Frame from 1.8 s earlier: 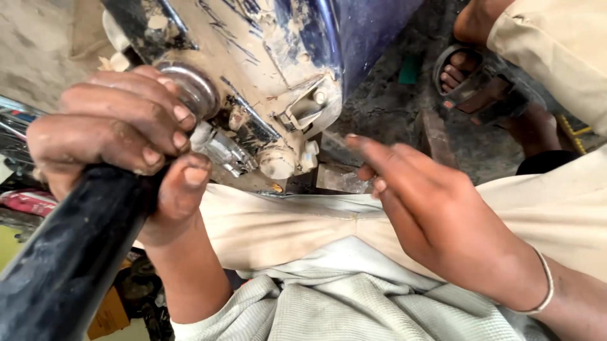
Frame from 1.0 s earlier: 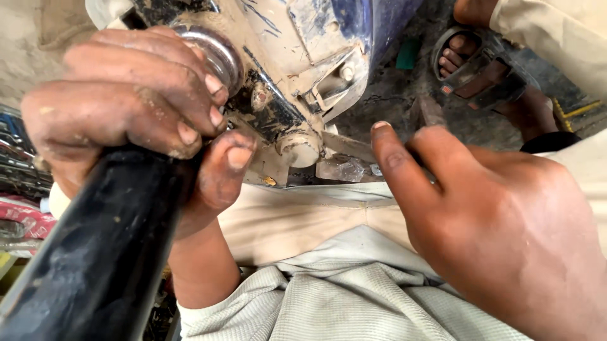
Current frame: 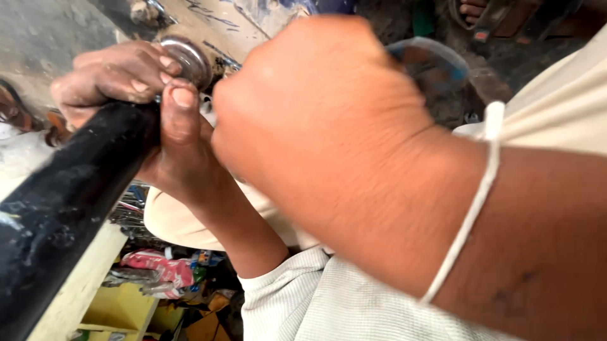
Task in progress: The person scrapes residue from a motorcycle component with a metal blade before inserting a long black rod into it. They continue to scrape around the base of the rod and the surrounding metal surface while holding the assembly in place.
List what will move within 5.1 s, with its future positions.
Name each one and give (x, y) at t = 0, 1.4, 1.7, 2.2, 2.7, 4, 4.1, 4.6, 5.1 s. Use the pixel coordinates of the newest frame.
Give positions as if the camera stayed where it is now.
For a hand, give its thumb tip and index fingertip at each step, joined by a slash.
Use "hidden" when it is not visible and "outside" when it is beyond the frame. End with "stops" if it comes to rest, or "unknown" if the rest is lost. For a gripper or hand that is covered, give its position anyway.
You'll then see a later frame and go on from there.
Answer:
flat metal scraper blade: (427, 64) (473, 48) (505, 50) (522, 128) (326, 102) (337, 124) (329, 130) (329, 106) (354, 65)
black steering rod and motorcycle fork assembly: (95, 156) (90, 178) (87, 181) (84, 169) (93, 175) (40, 150) (39, 141) (228, 68) (222, 65)
left hand: (183, 80)/(130, 89) (188, 95)/(123, 106) (182, 94)/(115, 106) (188, 82)/(122, 94) (199, 85)/(130, 95) (149, 71)/(83, 82) (141, 61)/(53, 65) (149, 34)/(141, 67) (153, 42)/(148, 67)
right hand: (309, 153)/(310, 144) (352, 153)/(343, 139) (361, 128)/(356, 124) (363, 141)/(368, 138) (380, 85)/(386, 97) (356, 154)/(354, 109) (341, 158)/(343, 112) (366, 122)/(351, 93) (352, 87)/(365, 45)

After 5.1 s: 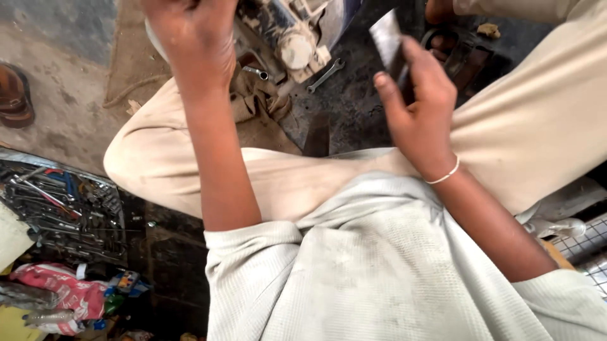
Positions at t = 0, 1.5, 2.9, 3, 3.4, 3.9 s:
flat metal scraper blade: (392, 49) (417, 30) (347, 14) (346, 14) (340, 35) (337, 48)
black steering rod and motorcycle fork assembly: (280, 21) (205, 37) (184, 52) (183, 46) (186, 42) (189, 56)
left hand: outside/(208, 1) (256, 43)/(213, 24) (252, 29)/(216, 16) (251, 23)/(212, 10) (253, 18)/outside (257, 27)/(220, 20)
right hand: (386, 67)/(404, 35) (413, 42)/(406, 34) (378, 16)/outside (375, 21)/(353, 1) (364, 50)/(353, 21) (357, 67)/(349, 39)

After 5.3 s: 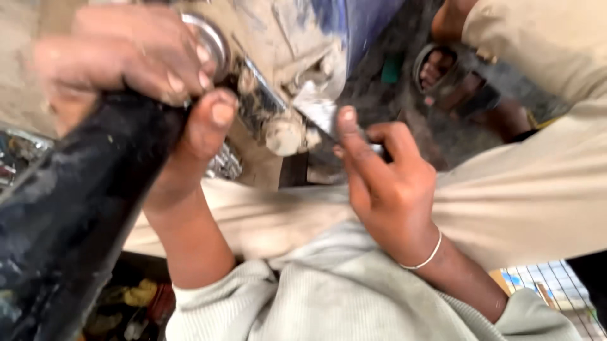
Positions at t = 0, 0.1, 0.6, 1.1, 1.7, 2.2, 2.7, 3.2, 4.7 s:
flat metal scraper blade: (323, 115) (309, 98) (321, 96) (331, 89) (328, 88) (338, 90) (319, 104) (314, 65) (426, 26)
black steering rod and motorcycle fork assembly: (114, 156) (99, 142) (101, 130) (109, 98) (92, 86) (82, 78) (88, 87) (78, 74) (126, 117)
left hand: (194, 94)/(185, 62) (201, 85)/(133, 52) (198, 76)/(156, 66) (213, 62)/(140, 36) (206, 40)/(134, 14) (203, 30)/outside (203, 31)/(130, 6) (203, 34)/(128, 4) (220, 73)/(170, 51)
right hand: (345, 143)/(334, 108) (338, 129)/(325, 92) (343, 126)/(337, 91) (356, 124)/(350, 90) (342, 124)/(340, 98) (347, 118)/(347, 95) (331, 121)/(333, 101) (329, 95)/(332, 71) (423, 48)/(409, 54)

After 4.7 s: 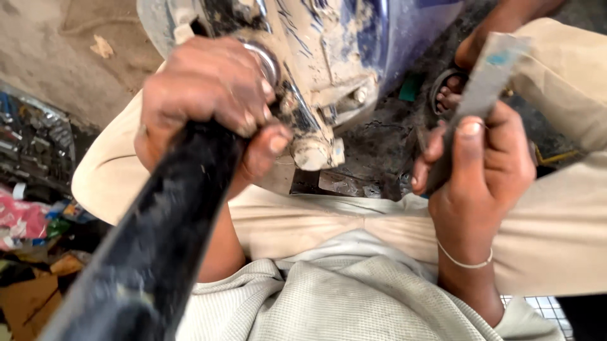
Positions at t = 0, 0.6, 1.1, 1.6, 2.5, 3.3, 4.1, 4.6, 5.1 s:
flat metal scraper blade: (479, 95) (497, 87) (398, 128) (385, 60) (351, 99) (334, 97) (367, 100) (419, 102) (459, 106)
black steering rod and motorcycle fork assembly: (190, 175) (214, 201) (199, 189) (179, 203) (199, 188) (192, 194) (211, 208) (205, 209) (200, 211)
left hand: (276, 127)/(237, 115) (306, 198)/(255, 153) (285, 222)/(244, 131) (261, 235)/(218, 136) (278, 227)/(241, 139) (265, 223)/(223, 136) (294, 234)/(248, 150) (297, 238)/(242, 155) (294, 224)/(246, 151)
right hand: (473, 116)/(455, 114) (493, 114)/(474, 109) (402, 136)/(401, 118) (406, 84)/(411, 54) (427, 118)/(373, 94) (390, 140)/(342, 95) (391, 148)/(359, 76) (453, 152)/(431, 75) (487, 158)/(472, 116)

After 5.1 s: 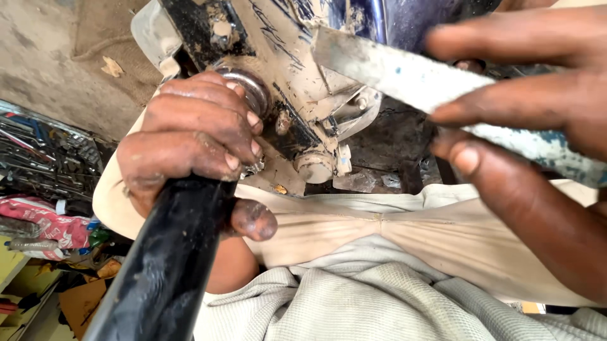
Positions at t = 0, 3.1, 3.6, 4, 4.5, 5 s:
black steering rod and motorcycle fork assembly: (182, 227) (201, 220) (204, 217) (204, 215) (190, 220) (185, 210)
left hand: (280, 231)/(220, 166) (293, 217)/(238, 165) (296, 218)/(242, 163) (297, 217)/(242, 166) (277, 213)/(229, 166) (281, 207)/(220, 152)
right hand: (475, 140)/(452, 99) (430, 44)/(415, 40) unknown

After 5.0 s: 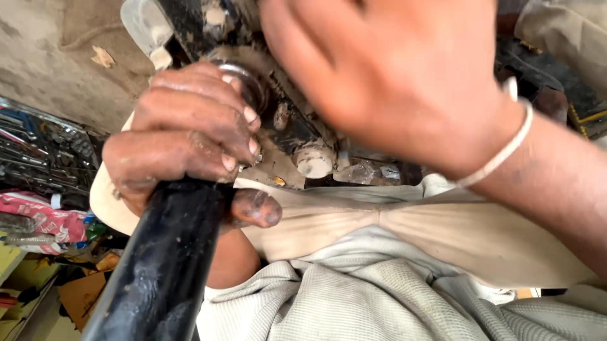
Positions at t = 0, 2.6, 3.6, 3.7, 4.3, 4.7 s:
flat metal scraper blade: hidden hidden hidden (505, 53) outside (537, 32)
black steering rod and motorcycle fork assembly: (175, 227) (166, 245) (158, 232) (153, 229) (163, 226) (165, 214)
left hand: (281, 219)/(213, 162) (276, 219)/(204, 163) (268, 217)/(195, 158) (267, 214)/(195, 156) (274, 206)/(205, 151) (272, 203)/(203, 146)

